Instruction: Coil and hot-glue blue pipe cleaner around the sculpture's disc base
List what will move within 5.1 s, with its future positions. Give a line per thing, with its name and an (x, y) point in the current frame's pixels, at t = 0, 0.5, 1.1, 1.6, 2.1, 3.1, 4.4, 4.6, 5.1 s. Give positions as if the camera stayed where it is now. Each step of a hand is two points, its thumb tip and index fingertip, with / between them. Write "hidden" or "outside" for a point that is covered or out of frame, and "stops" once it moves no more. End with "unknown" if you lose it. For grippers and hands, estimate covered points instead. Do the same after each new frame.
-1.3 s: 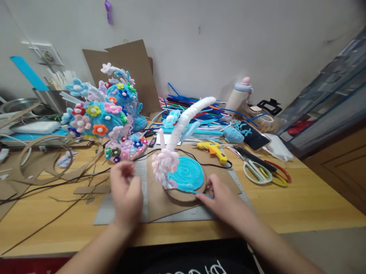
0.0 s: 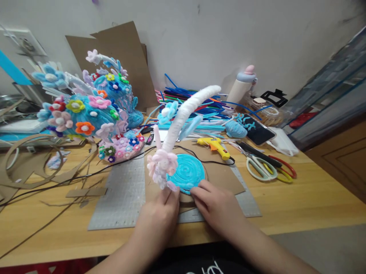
left hand: (173, 197)/(178, 187) (170, 193)/(173, 194) (173, 191)/(172, 197) (173, 190)/(172, 196) (169, 202)/(179, 188) (178, 206)/(182, 196) (185, 216)/(178, 219) (183, 210)/(179, 218) (178, 204)/(168, 233)
right hand: (195, 195)/(195, 200) (196, 195)/(194, 199) (198, 193)/(198, 197) (198, 195)/(186, 191) stops

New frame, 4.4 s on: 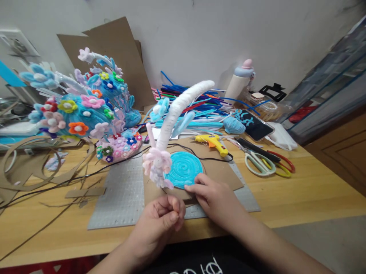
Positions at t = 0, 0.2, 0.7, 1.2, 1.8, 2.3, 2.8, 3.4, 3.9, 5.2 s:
blue pipe cleaner: (183, 187) (183, 187) (183, 188) (183, 187) (183, 187) (184, 188) (188, 188) (195, 187) (202, 183) (208, 189)
left hand: (182, 214)/(175, 216) (180, 208)/(176, 215) (174, 202)/(165, 230) (174, 205)/(179, 187) (182, 204)/(176, 185) (182, 202)/(177, 182) (176, 193)/(177, 183) (183, 187)/(175, 191) (183, 186)/(176, 192) (170, 203)/(171, 184)
right hand: (195, 190)/(185, 190) (194, 191)/(185, 190) (193, 191)/(185, 190) (195, 191)/(185, 190) (195, 192)/(185, 192) (194, 193)/(185, 192) (200, 190)/(194, 194) (206, 187)/(200, 191) (211, 178)/(210, 181) (207, 188)/(195, 158)

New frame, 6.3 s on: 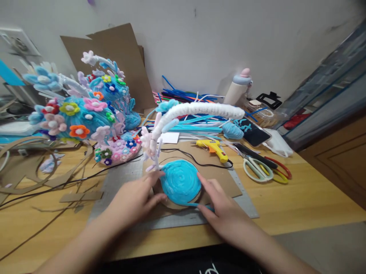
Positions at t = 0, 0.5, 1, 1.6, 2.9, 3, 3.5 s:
blue pipe cleaner: (197, 205) (198, 205) (184, 204) (177, 201) (204, 226) stops
right hand: (202, 204)/(197, 174) (202, 203)/(198, 174) (178, 208)/(180, 202) (177, 200)/(178, 204) (198, 178)/(190, 164) (191, 180)/(178, 167) (179, 181)/(163, 177)

